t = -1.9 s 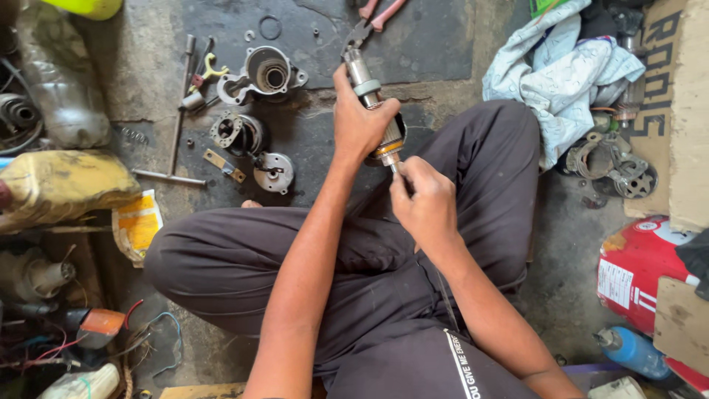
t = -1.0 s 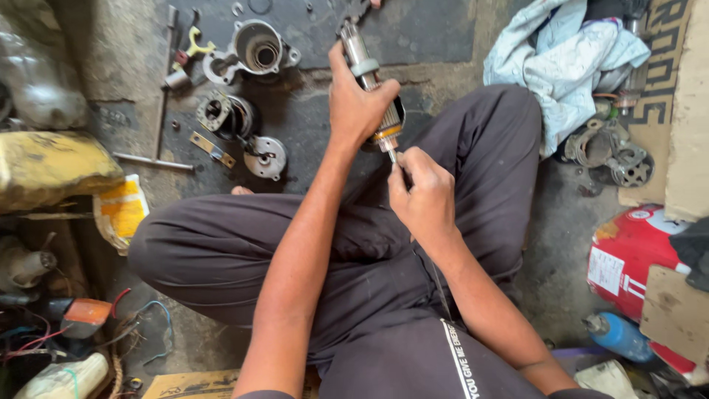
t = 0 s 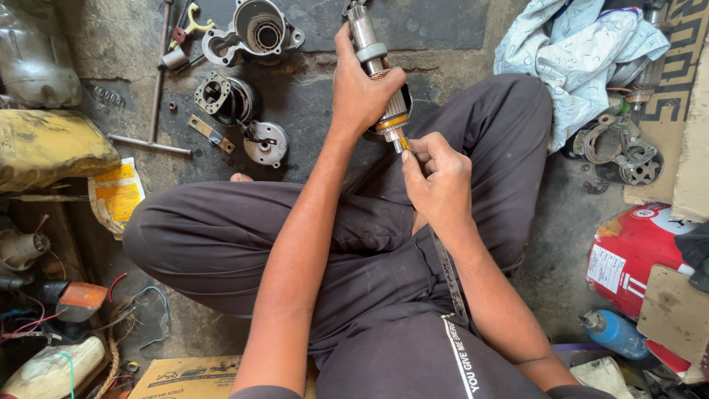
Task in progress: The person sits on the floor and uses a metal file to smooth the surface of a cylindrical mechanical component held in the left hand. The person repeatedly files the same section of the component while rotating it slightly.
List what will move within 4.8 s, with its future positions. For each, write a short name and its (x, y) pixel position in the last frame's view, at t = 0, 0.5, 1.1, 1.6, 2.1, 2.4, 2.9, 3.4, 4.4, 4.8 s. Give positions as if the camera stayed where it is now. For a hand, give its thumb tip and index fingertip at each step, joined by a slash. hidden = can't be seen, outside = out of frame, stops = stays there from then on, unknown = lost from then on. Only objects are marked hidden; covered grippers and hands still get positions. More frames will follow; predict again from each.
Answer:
thin hacksaw blade with yellow tip: (438, 236) (437, 236) (441, 241) (439, 239) (436, 239) (439, 237) (442, 237) (448, 238) (466, 208) (492, 144)
left hand: (396, 71)/(354, 20) (396, 73)/(353, 19) (397, 74)/(355, 21) (396, 70)/(353, 21) (397, 73)/(353, 22) (395, 73)/(353, 23) (397, 73)/(357, 29) (398, 73)/(360, 29) (400, 73)/(366, 43) (399, 71)/(371, 52)
right hand: (407, 151)/(412, 150) (407, 153)/(412, 152) (405, 151)/(410, 153) (404, 149)/(411, 151) (404, 149)/(409, 149) (405, 150)/(410, 150) (407, 150)/(411, 142) (407, 152)/(411, 144) (452, 140)/(456, 130) (407, 137)/(407, 133)

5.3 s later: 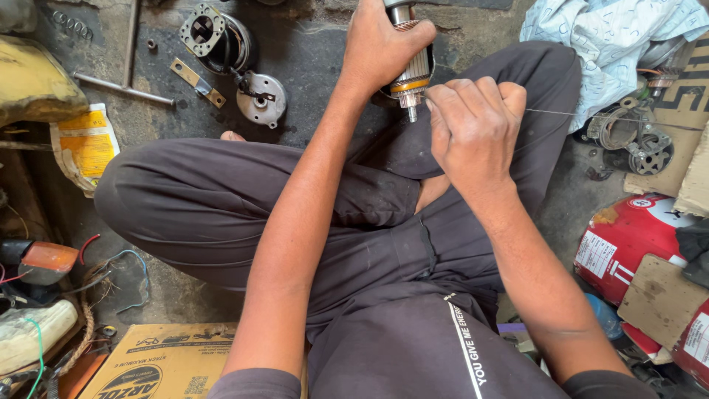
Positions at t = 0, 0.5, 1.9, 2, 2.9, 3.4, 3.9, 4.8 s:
thin hacksaw blade with yellow tip: (527, 110) (531, 91) (500, 207) (486, 193) (440, 203) (430, 203) stops
left hand: (427, 24)/(402, 9) (425, 25)/(402, 22) (430, 14)/outside (429, 16)/outside (424, 20)/outside (426, 19)/outside stops
right hand: (435, 98)/(433, 96) (441, 102)/(433, 94) (475, 138)/(478, 127) (484, 129)/(489, 119) (420, 112)/(426, 104) (416, 107)/(423, 100) (417, 116)/(423, 107) (418, 110)/(424, 105)

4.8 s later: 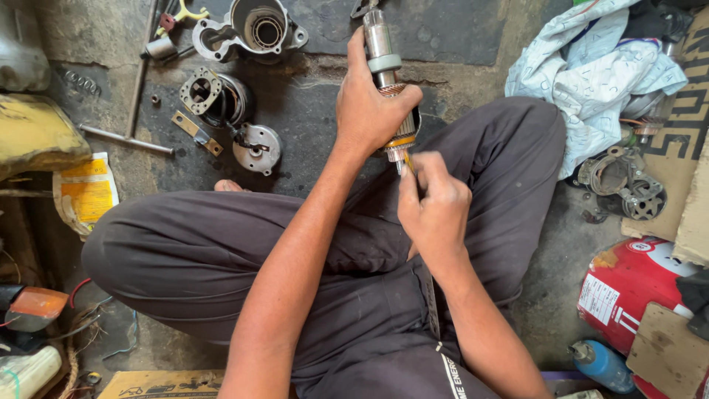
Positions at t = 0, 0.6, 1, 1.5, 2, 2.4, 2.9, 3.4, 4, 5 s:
thin hacksaw blade with yellow tip: (424, 262) (424, 263) (423, 259) (423, 263) (436, 268) (438, 269) (438, 268) (440, 272) (440, 271) (429, 263)
left hand: (416, 85)/(365, 12) (416, 83)/(362, 7) (419, 83)/(366, 12) (417, 80)/(365, 6) (412, 89)/(364, 19) (412, 88)/(366, 20) (413, 87)/(366, 22) (414, 86)/(370, 30) (416, 85)/(372, 38) (417, 83)/(375, 46)

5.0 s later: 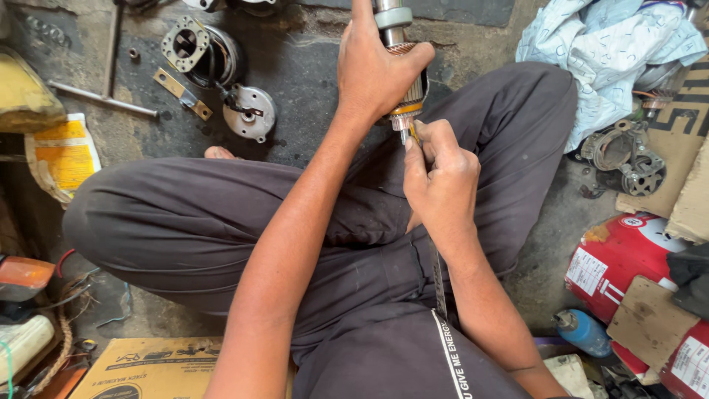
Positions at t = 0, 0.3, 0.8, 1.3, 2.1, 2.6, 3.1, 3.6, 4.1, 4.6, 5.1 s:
left hand: (427, 40)/outside (428, 40)/outside (429, 42)/outside (429, 37)/outside (425, 44)/(383, 0) (424, 44)/(384, 18) (424, 40)/(391, 34) (426, 31)/(387, 7) (422, 47)/(390, 38) (425, 39)/(385, 6) (420, 33)/(385, 9)

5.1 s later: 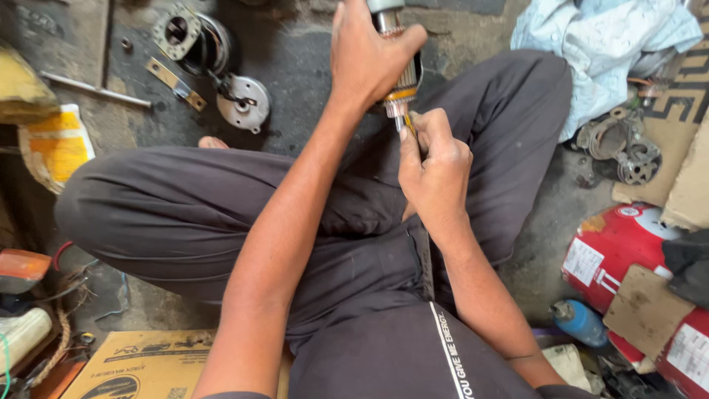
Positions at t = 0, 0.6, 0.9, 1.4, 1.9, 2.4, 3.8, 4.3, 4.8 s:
cylindrical motor armature: (394, 42) (391, 47) (395, 69) (397, 62) (391, 49) (398, 62) (394, 60) (398, 55) (402, 71)
left hand: (410, 22)/outside (409, 25)/(373, 9) (410, 27)/(385, 37) (409, 36)/(384, 47) (406, 26)/(374, 18) (411, 24)/(386, 36) (416, 33)/(387, 38) (415, 27)/(384, 34) (415, 30)/(391, 44)

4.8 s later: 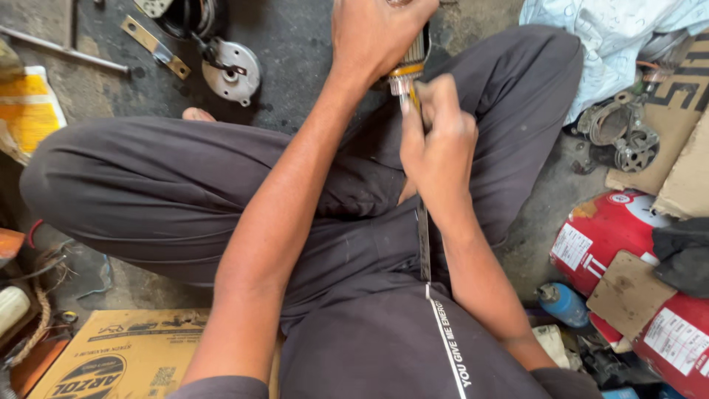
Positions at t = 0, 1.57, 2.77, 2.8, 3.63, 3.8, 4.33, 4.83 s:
cylindrical motor armature: (410, 47) (409, 48) (401, 21) (400, 18) (402, 26) (404, 43) (408, 50) hidden
thin hacksaw blade with yellow tip: (421, 199) (424, 205) (427, 208) (428, 206) (427, 214) (423, 211) (419, 209) (417, 214)
left hand: (427, 2)/(400, 16) outside (422, 1)/outside outside (421, 5)/outside (419, 13)/(392, 12) (427, 5)/(398, 8) unknown

